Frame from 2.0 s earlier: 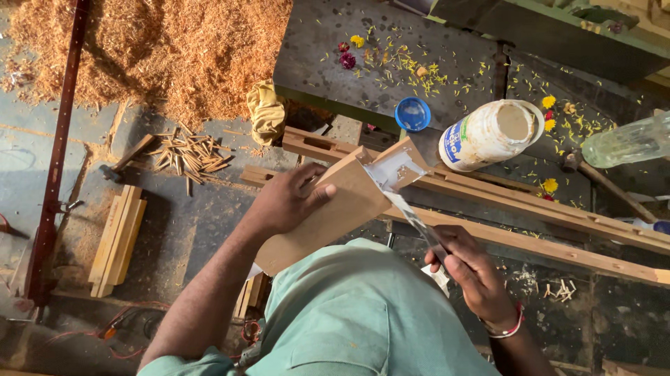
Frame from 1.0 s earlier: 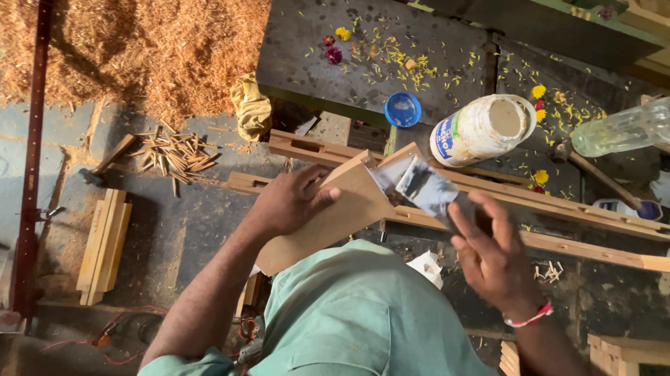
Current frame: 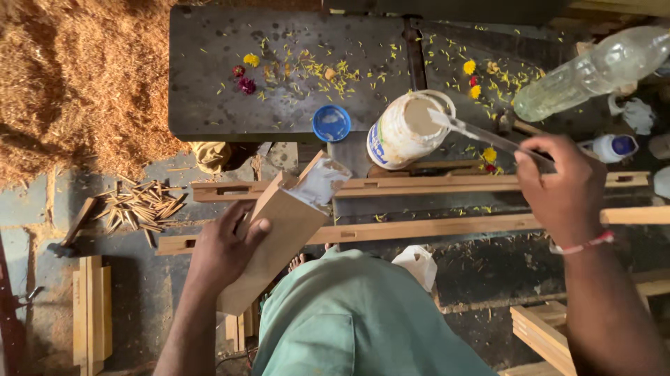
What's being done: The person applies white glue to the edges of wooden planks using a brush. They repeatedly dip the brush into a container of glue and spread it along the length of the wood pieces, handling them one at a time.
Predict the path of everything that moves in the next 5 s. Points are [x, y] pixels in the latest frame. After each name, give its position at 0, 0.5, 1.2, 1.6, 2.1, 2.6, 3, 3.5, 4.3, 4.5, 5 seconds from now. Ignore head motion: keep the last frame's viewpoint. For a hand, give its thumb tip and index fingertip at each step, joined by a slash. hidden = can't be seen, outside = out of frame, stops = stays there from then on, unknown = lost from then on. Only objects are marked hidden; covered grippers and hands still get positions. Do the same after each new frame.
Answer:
tenoned wooden plank with glue-coated ends: [274, 238] [280, 244] [285, 250] [292, 252] [278, 270] [270, 272] [272, 276] [267, 273] [261, 273] stops
flat metal glue spreader: [490, 138] [409, 111] [461, 91] [475, 114] [386, 184] [387, 180] [381, 188] [384, 193] [390, 160] [364, 161] [399, 140]
left hand: [270, 222]/[254, 205] [272, 241]/[251, 229] [280, 238]/[257, 229] [286, 240]/[264, 227] [293, 234]/[270, 223] [293, 234]/[269, 218] [295, 236]/[269, 216] [293, 234]/[264, 213] [286, 230]/[257, 213] [292, 228]/[261, 209] [278, 227]/[251, 213]
right hand: [520, 154]/[527, 145] [415, 110]/[417, 104] [492, 70]/[493, 64] [515, 106]/[514, 92] [428, 194]/[413, 179] [437, 184]/[404, 180] [420, 189]/[389, 191] [424, 191]/[386, 196] [425, 163]/[392, 164] [410, 154]/[372, 156] [435, 146]/[407, 144]

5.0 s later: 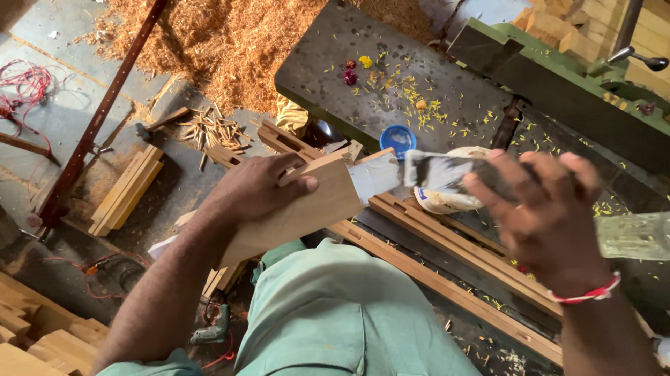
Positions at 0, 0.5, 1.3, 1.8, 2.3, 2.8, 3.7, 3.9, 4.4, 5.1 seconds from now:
tenoned wooden plank with glue-coated ends: [283, 212] [282, 212] [296, 205] [296, 208] [290, 201] [283, 199] [285, 193] [287, 196] [291, 187] [143, 69]
flat metal glue spreader: [461, 173] [437, 175] [389, 208] [387, 204] [413, 192] [397, 188] [398, 194] [392, 196] [414, 193] [474, 211]
left hand: [316, 185]/[303, 167] [316, 190]/[300, 168] [316, 186]/[299, 162] [319, 189]/[303, 163] [323, 197]/[303, 165] [325, 196]/[310, 161] [325, 198]/[308, 161] [325, 200]/[307, 163] [314, 195]/[296, 159] [70, 87]/[110, 43]
right hand: [491, 198]/[465, 180] [482, 194]/[454, 176] [411, 233]/[395, 213] [409, 226]/[388, 211] [437, 211]/[410, 196] [393, 225]/[403, 196] [408, 224]/[400, 197] [403, 221]/[393, 197] [446, 216]/[411, 196] [515, 230]/[450, 218]

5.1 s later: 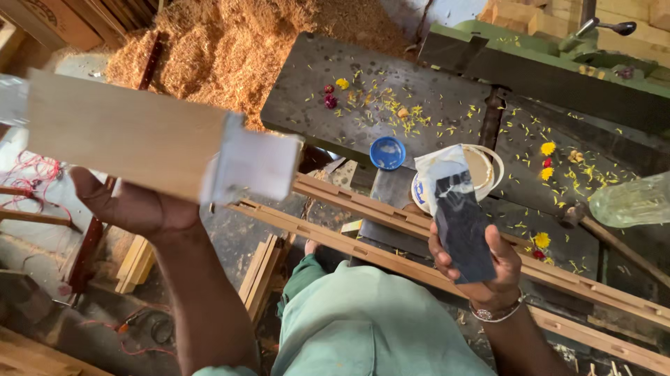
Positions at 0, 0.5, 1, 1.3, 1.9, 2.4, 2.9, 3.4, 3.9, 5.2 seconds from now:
tenoned wooden plank with glue-coated ends: [131, 138] [299, 152] [291, 192] [287, 183] [281, 185] [270, 193] [274, 198] [279, 197] [282, 204] [248, 189]
flat metal glue spreader: [457, 214] [465, 203] [411, 192] [418, 185] [522, 170] [520, 176] [480, 168] [520, 173] [571, 237] [405, 202]
left hand: [72, 165]/[100, 123] [317, 187]/[302, 135] [314, 220]/[327, 163] [309, 214]/[320, 160] [289, 224]/[288, 168] [262, 243]/[263, 180] [265, 244]/[260, 179] [267, 242]/[267, 178] [273, 247]/[284, 182] [270, 202]/[299, 184]
right hand: [500, 227]/[437, 224] [457, 246]/[477, 213] [403, 232]/[411, 199] [416, 230]/[416, 193] [553, 212]/[552, 198] [546, 188]/[550, 182] [483, 176]/[480, 178] [536, 166]/[542, 161] [624, 225]/[623, 221] [443, 231]/[406, 210]

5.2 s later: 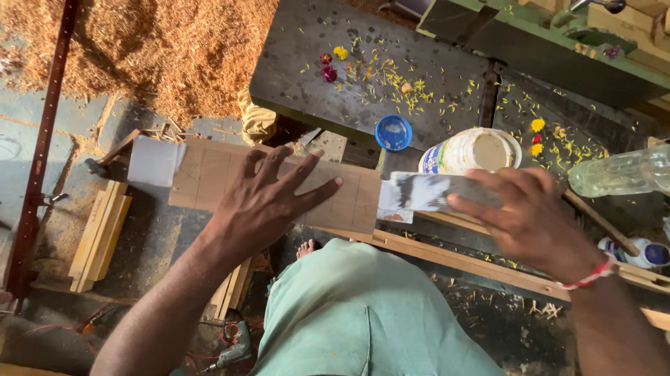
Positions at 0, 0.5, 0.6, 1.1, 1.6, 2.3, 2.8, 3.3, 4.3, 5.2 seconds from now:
tenoned wooden plank with glue-coated ends: [275, 188] [271, 179] [275, 177] [262, 174] [269, 175] [254, 175] [248, 179] [259, 188] [221, 192] [234, 164]
flat metal glue spreader: [445, 193] [455, 179] [455, 179] [472, 175] [398, 197] [409, 172] [436, 161] [407, 176] [488, 239] [443, 302]
left hand: [301, 201]/[336, 180] [290, 204]/[330, 171] [291, 201]/[330, 169] [275, 191]/[314, 158] [285, 192]/[318, 151] [284, 206]/[295, 143] [279, 209]/[291, 145] [288, 216]/[289, 151] [161, 178]/[188, 142] [233, 163]/[246, 135]
right hand: [482, 220]/[452, 203] [488, 209]/[465, 186] [487, 206]/[462, 185] [469, 224]/[472, 186] [412, 237]/[399, 205] [424, 220]/[422, 187] [443, 207]/[440, 172] [425, 223]/[421, 189] [509, 266]/[482, 248] [453, 338]/[435, 307]

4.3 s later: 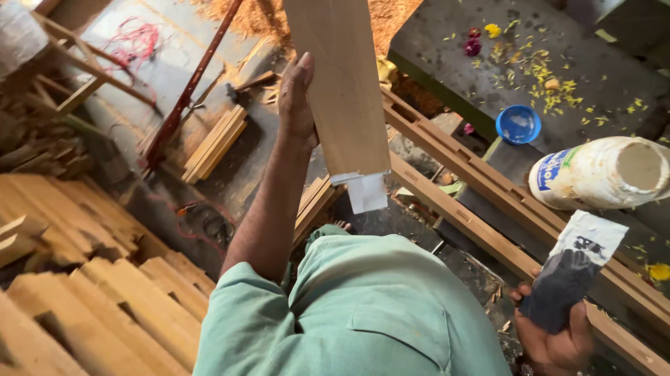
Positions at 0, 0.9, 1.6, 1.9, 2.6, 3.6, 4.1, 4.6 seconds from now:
tenoned wooden plank with glue-coated ends: [340, 84] [363, 60] [371, 88] [360, 97] [307, 89] stops
flat metal glue spreader: [571, 272] [490, 301] [481, 294] [475, 288] [486, 254] hidden hidden hidden
left hand: [302, 62]/[329, 48] [355, 74]/[371, 64] [352, 108]/[371, 94] [346, 113]/[366, 99] [316, 190]/[312, 191] [462, 268]/[468, 242] [462, 275]/[469, 250] [548, 318]/[582, 248]
right hand: [587, 308]/[559, 281] [488, 334]/[479, 304] [475, 324]/[464, 294] [470, 317]/[458, 289] [491, 286]/[475, 256] outside unknown

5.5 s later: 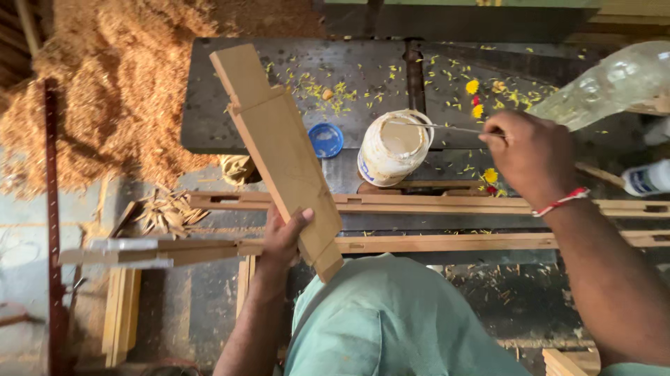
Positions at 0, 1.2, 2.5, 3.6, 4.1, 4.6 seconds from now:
flat metal glue spreader: [445, 127] [411, 146] [484, 148] [407, 208] [395, 218] [399, 217]
bare tenoned wooden plank: [281, 162] [272, 165] [265, 168] [255, 147] [233, 188] [256, 188]
left hand: [309, 214]/[304, 187] [294, 215]/[295, 188] [285, 213]/[291, 190] [278, 169]/[276, 143] [254, 197]/[258, 170] [276, 192]/[263, 178]
right hand: [482, 135]/[488, 131] [410, 145]/[413, 141] [516, 129]/[514, 137] [437, 224]/[436, 210] [417, 238]/[408, 234] [387, 230]/[369, 220]

